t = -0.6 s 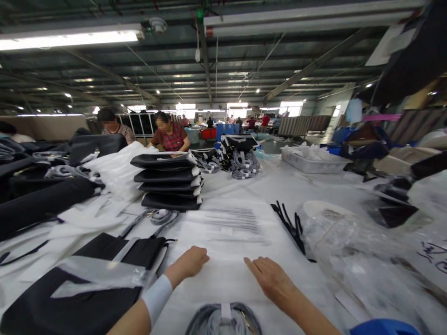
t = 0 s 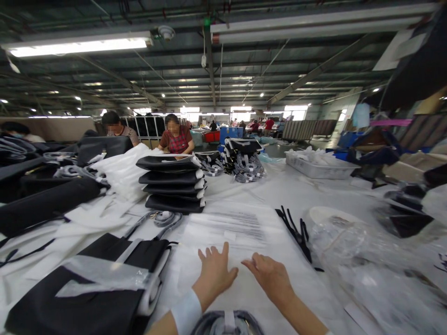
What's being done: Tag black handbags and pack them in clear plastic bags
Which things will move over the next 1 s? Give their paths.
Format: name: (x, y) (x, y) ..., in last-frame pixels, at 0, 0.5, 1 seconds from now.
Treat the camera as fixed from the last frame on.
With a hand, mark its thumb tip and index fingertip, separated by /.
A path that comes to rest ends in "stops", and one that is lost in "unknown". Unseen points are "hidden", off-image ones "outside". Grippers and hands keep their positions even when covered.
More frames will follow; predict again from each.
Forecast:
left hand: (235, 267)/(226, 244) (171, 251)/(174, 249) (176, 244)/(176, 258)
right hand: (244, 260)/(253, 263) (305, 282)/(301, 274) (287, 263)/(292, 276)

